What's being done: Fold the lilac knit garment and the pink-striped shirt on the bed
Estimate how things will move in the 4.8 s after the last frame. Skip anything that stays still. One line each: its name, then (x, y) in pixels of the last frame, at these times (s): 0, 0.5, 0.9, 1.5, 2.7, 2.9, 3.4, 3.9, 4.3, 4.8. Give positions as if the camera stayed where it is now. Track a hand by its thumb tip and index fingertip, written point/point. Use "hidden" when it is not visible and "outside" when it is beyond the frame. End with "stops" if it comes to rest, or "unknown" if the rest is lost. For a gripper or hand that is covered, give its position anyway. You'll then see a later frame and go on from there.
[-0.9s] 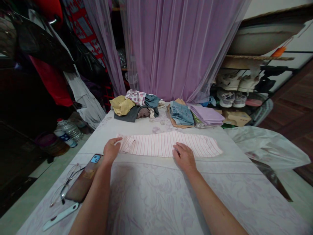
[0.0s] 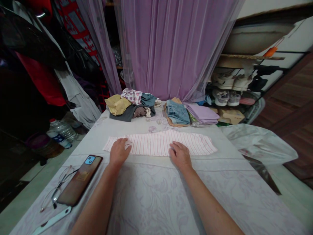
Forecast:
left hand: (129, 146)/(128, 140) (118, 142)/(119, 138) (111, 141)/(106, 136) (110, 142)/(106, 137) (109, 142)/(105, 137) (112, 140)/(110, 136) (145, 155)/(146, 154) (144, 154)/(145, 155) (148, 157)/(150, 153) (158, 155)/(158, 155)
right hand: (171, 149)/(169, 146) (171, 149)/(169, 145) (171, 149)/(169, 145) (172, 149)/(169, 146) (172, 149)/(169, 145) (172, 149)/(169, 145) (168, 154)/(166, 154) (169, 154)/(167, 156) (170, 156)/(168, 156) (191, 153)/(187, 153)

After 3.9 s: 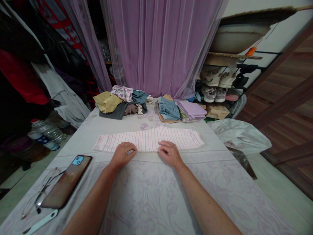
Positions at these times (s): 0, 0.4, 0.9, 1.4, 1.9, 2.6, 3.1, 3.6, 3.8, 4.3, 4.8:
left hand: (135, 151)/(136, 152) (139, 154)/(142, 150) (149, 152)/(150, 151) (153, 151)/(153, 152) (171, 157)/(172, 147) (173, 158)/(173, 147) (174, 158)/(174, 147) (173, 138)/(171, 133) (172, 140)/(171, 131) (172, 139)/(170, 130) (165, 137)/(162, 130)
right hand: (160, 150)/(158, 152) (161, 151)/(159, 151) (181, 148)/(177, 147) (181, 149)/(177, 149) (197, 146)/(191, 143) (203, 137)/(200, 139) (189, 132)/(191, 135) (190, 129)/(190, 130) (194, 131)/(195, 129) (180, 134)/(176, 128) (181, 138)/(182, 131)

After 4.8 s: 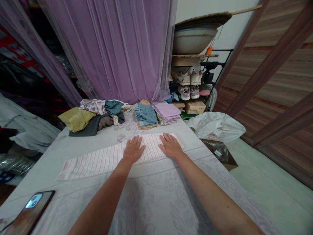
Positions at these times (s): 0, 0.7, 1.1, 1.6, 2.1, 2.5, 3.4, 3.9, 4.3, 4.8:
left hand: (143, 146)/(141, 138) (103, 162)/(104, 153) (96, 162)/(93, 155) (72, 167)/(65, 167) (73, 165)/(66, 164) (68, 166)/(65, 164) (66, 163)/(62, 160) (96, 161)/(97, 154) (98, 162)/(97, 154) (99, 163)/(97, 154)
right hand: (159, 144)/(160, 136) (150, 148)/(149, 139) (147, 151)/(148, 143) stops

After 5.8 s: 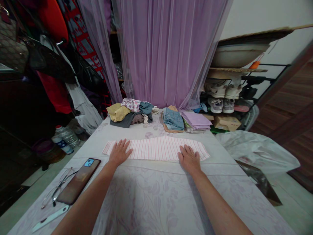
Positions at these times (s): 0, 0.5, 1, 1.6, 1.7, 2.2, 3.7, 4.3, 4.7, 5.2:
left hand: (131, 150)/(129, 142) (131, 150)/(129, 142) (131, 150)/(129, 142) (131, 150)/(129, 142) (131, 149)/(129, 142) (132, 159)/(130, 155) (115, 149)/(118, 147) (123, 141)/(123, 140) (134, 150)/(133, 143) (135, 150)/(134, 142)
right hand: (180, 153)/(180, 147) (164, 158)/(165, 149) (181, 158)/(182, 150) (188, 161)/(188, 153) (190, 162)/(188, 156) (194, 155)/(192, 155) (208, 148)/(201, 142) (203, 140)/(203, 135) (163, 152)/(161, 145) (190, 152)/(190, 146)

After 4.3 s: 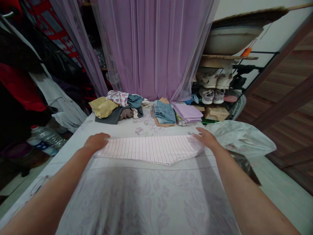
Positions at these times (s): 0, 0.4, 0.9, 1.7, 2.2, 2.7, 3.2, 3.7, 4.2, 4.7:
left hand: (109, 140)/(110, 139) (124, 149)/(122, 141) (124, 148)/(123, 140) (124, 149)/(124, 142) (116, 149)/(116, 142) (135, 159)/(138, 153) (158, 163)/(161, 161) (158, 163)/(160, 163) (168, 166)/(170, 164) (170, 164)/(171, 164)
right hand: (194, 133)/(195, 128) (155, 149)/(153, 141) (182, 146)/(182, 139) (158, 161)/(156, 153) (158, 165)/(155, 155) (174, 167)/(170, 163) (170, 164)/(168, 165) (171, 167)/(169, 168) (202, 152)/(202, 146) (202, 146)/(202, 148)

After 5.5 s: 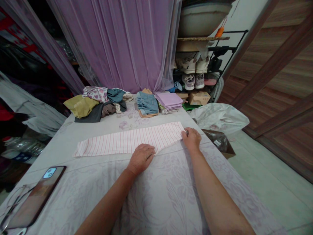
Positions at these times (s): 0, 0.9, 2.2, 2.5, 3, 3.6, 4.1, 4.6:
left hand: (154, 155)/(156, 155) (155, 159)/(160, 152) (132, 140)/(127, 132) (132, 141)/(127, 133) (114, 145)/(110, 137) (109, 147)/(108, 139) (91, 146)/(93, 139) (81, 148)/(78, 153)
right hand: (184, 131)/(184, 130) (169, 144)/(167, 145) (149, 141)/(148, 133) (161, 135)/(162, 128) (164, 135)/(165, 128) (135, 145)/(136, 136) (146, 143)/(146, 136) (146, 143)/(146, 136)

